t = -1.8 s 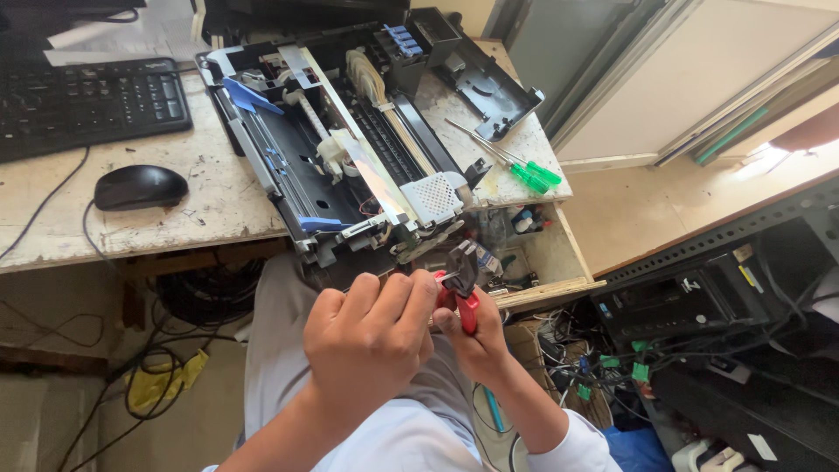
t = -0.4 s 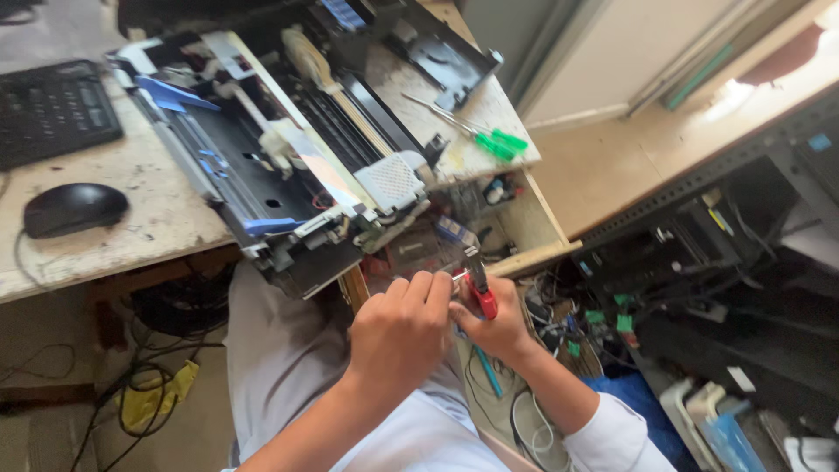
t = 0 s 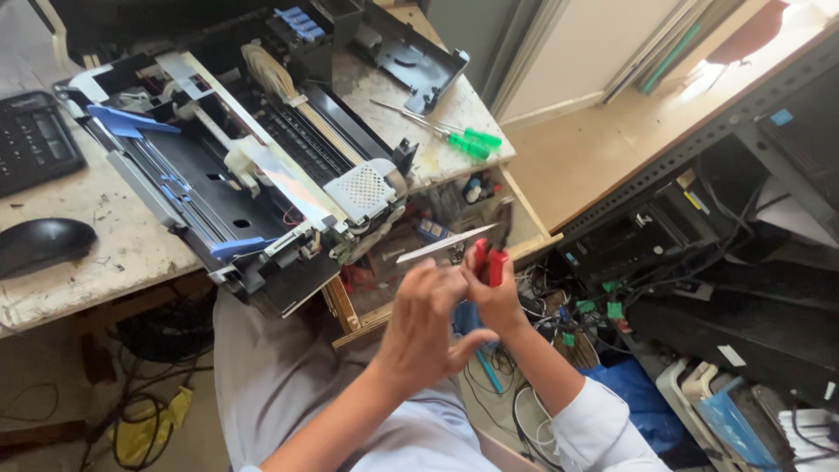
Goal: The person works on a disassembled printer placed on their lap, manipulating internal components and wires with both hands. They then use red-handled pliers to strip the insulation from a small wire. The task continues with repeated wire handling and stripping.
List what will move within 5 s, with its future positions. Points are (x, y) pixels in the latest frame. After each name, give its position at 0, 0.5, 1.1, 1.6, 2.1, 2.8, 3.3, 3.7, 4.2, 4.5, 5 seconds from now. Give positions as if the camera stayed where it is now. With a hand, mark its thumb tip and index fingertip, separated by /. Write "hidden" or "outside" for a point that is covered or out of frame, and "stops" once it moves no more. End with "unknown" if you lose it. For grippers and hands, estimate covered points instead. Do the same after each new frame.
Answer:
red-handled pliers: (494, 250) (528, 185) (522, 179) (525, 179) (506, 168) (500, 169) (508, 174) (503, 187) (485, 178) (476, 170) (472, 165)
thin white strip with wire end: (446, 243) (486, 150) (487, 141) (494, 144) (470, 136) (477, 130) (488, 132) (490, 142) (453, 143) (448, 130) (450, 126)
left hand: (488, 331)/(457, 272) (537, 226)/(518, 169) (542, 217)/(518, 167) (506, 150)/(536, 186) (501, 167)/(499, 172) (485, 227)/(471, 204) (489, 226)/(481, 196) (499, 198)/(468, 175) (496, 212)/(470, 182) (479, 204)/(471, 197) (471, 193)/(448, 196)
right hand: (458, 270)/(474, 270) (512, 174)/(501, 171) (505, 169)/(497, 190) (507, 175)/(499, 195) (490, 167)/(478, 184) (489, 163)/(476, 176) (477, 166)/(488, 177) (470, 172)/(477, 187) (448, 170)/(461, 197) (456, 152)/(452, 186) (448, 147)/(446, 187)

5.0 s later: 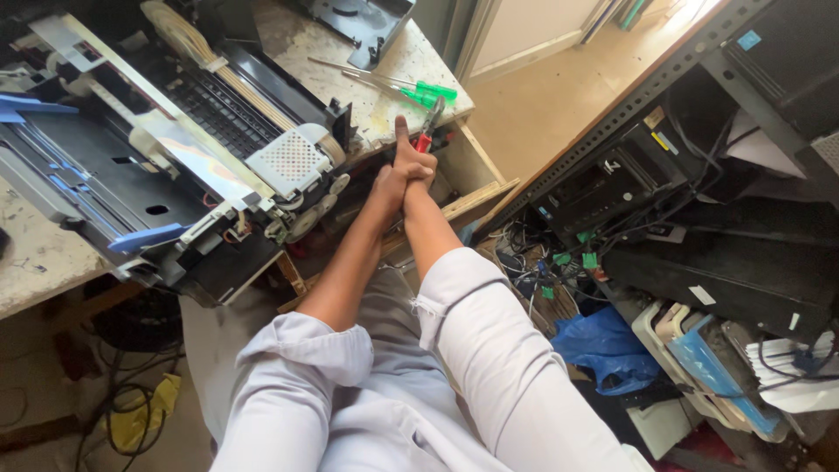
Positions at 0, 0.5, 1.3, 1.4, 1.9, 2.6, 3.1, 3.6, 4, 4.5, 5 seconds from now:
red-handled pliers: (426, 135) (425, 137) (436, 141) (439, 132) (471, 191) (448, 226) (445, 246) (453, 208) (444, 207) (409, 268) (410, 268)
thin white strip with wire end: (399, 92) (403, 96) (410, 99) (414, 89) (418, 183) (397, 283) (371, 312) (394, 266) (397, 290) (301, 309) (300, 323)
left hand: (423, 167)/(405, 171) (422, 171)/(402, 173) (438, 164)/(421, 158) (444, 165)/(415, 168) (442, 254)/(428, 199) (423, 257)/(416, 258) (395, 297)/(408, 270) (393, 274)/(395, 259) (381, 299)/(393, 294) (382, 316)/(374, 290) (385, 338)/(373, 304)
right hand: (397, 116)/(403, 160) (392, 118)/(400, 158) (397, 112)/(411, 134) (397, 120)/(411, 132) (430, 191)/(450, 187) (411, 216)/(449, 219) (410, 308)/(393, 263) (441, 203)/(424, 206) (428, 214)/(411, 206) (381, 291)/(391, 263) (389, 281)/(389, 254)

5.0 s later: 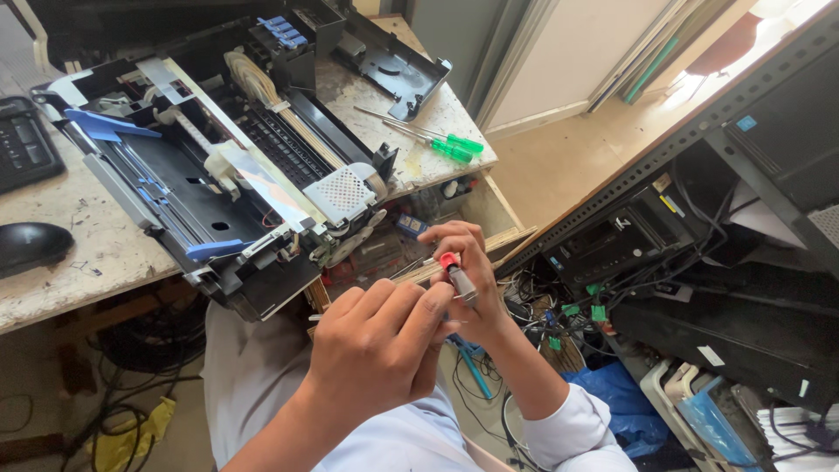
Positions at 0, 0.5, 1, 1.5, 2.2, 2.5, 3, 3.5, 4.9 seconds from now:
red-handled pliers: (455, 273) (476, 267) (474, 268) (475, 271) (476, 277) (476, 275) (452, 280) stops
thin white strip with wire end: (380, 302) (385, 307) (390, 301) (391, 302) (452, 298) (455, 281) (379, 303) (365, 310) (371, 318)
left hand: (448, 319)/(441, 289) (442, 302)/(440, 272) (441, 293)/(440, 266) (444, 293)/(445, 260) (446, 299)/(444, 266) (456, 303)/(452, 265) (437, 302)/(435, 276) (427, 304)/(431, 290) (425, 312)/(429, 276)
right hand: (436, 283)/(438, 261) (461, 283)/(435, 284) (458, 293)/(437, 303) (436, 298)/(427, 287) (443, 303)/(432, 280) (443, 305)/(430, 277) (432, 295)/(415, 278) (428, 292)/(419, 277) (416, 274)/(414, 269)

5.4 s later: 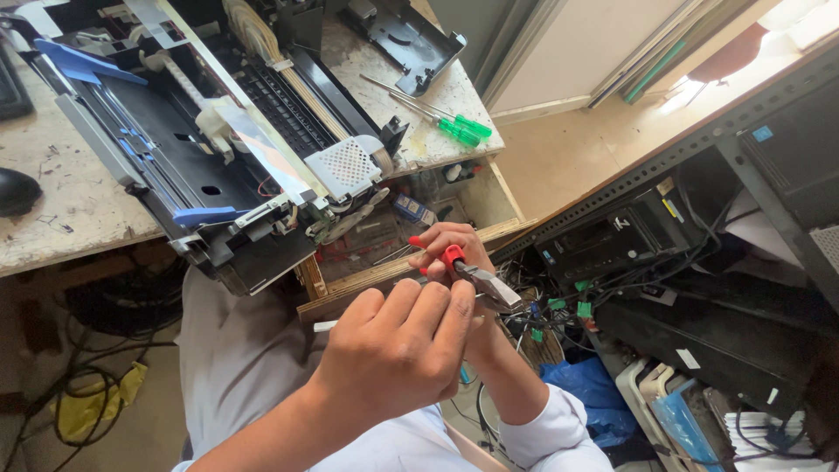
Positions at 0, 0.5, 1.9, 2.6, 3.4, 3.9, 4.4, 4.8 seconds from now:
red-handled pliers: (467, 269) (462, 265) (482, 269) (467, 262) (471, 273) (494, 247) (472, 255) (452, 266)
thin white strip with wire end: (391, 312) (389, 311) (399, 315) (457, 302) (437, 317) (440, 314) (428, 331) (425, 334)
left hand: (446, 319)/(454, 281) (448, 318)/(450, 281) (460, 321)/(463, 284) (461, 305)/(463, 269) (466, 294)/(453, 290) (466, 293)/(463, 277) (464, 298)/(461, 282) (455, 302)/(452, 279)
right hand: (434, 261)/(430, 250) (434, 256)/(426, 243) (442, 248)/(448, 252) (433, 250)/(449, 264) (433, 295)/(445, 290) (458, 207)/(481, 238) (435, 282)/(435, 254) (424, 281)/(414, 272)

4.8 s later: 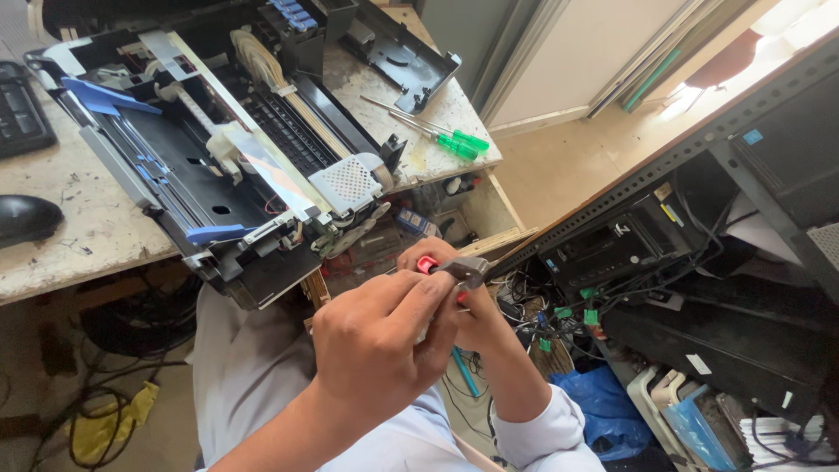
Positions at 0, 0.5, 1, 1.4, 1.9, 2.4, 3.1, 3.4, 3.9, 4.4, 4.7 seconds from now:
thin white strip with wire end: (422, 332) (423, 333) (439, 317) (440, 316) (426, 335) (428, 330) hidden hidden hidden (409, 341) (407, 329)
left hand: (449, 301)/(446, 280) (449, 298)/(444, 278) (453, 303)/(446, 284) (452, 305)/(447, 285) (453, 309)/(449, 289) (448, 307)/(445, 287) (454, 318)/(448, 275) (450, 308)/(447, 280) (445, 308)/(442, 276) (435, 315)/(442, 291) (439, 313)/(437, 299)
right hand: (422, 285)/(413, 278) (418, 284)/(420, 262) (419, 260)/(415, 248) (425, 257)/(419, 248) (418, 247)/(423, 230) (414, 248)/(418, 241) (429, 259)/(426, 261) (437, 275)/(430, 272) (447, 295)/(427, 278) (437, 302)/(422, 286) (418, 303)/(423, 295)

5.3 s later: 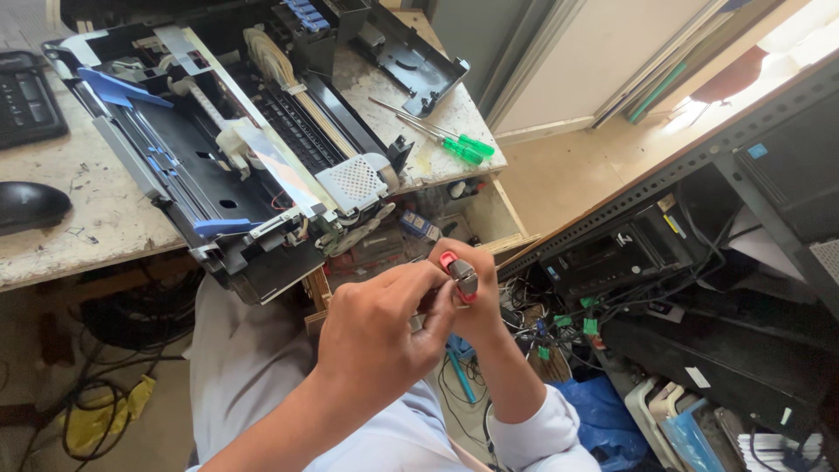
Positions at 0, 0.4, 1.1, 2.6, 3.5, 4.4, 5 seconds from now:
red-handled pliers: (460, 275) (454, 277) (480, 246) (484, 285) (464, 271) (466, 262) (466, 269)
thin white strip with wire end: (418, 320) (412, 322) (431, 321) (402, 313) (393, 305) (394, 308) (385, 310)
left hand: (453, 294)/(438, 293) (446, 297)/(437, 291) (459, 299)/(455, 279) (457, 306)/(465, 291) (454, 297)/(456, 271) (454, 302)/(455, 270) (440, 294)/(442, 295)
right hand: (423, 277)/(442, 280) (419, 292)/(429, 288) (456, 271)/(453, 266) (447, 266)/(457, 257) (422, 257)/(424, 257) (432, 245)/(432, 227) (425, 243)/(438, 242)

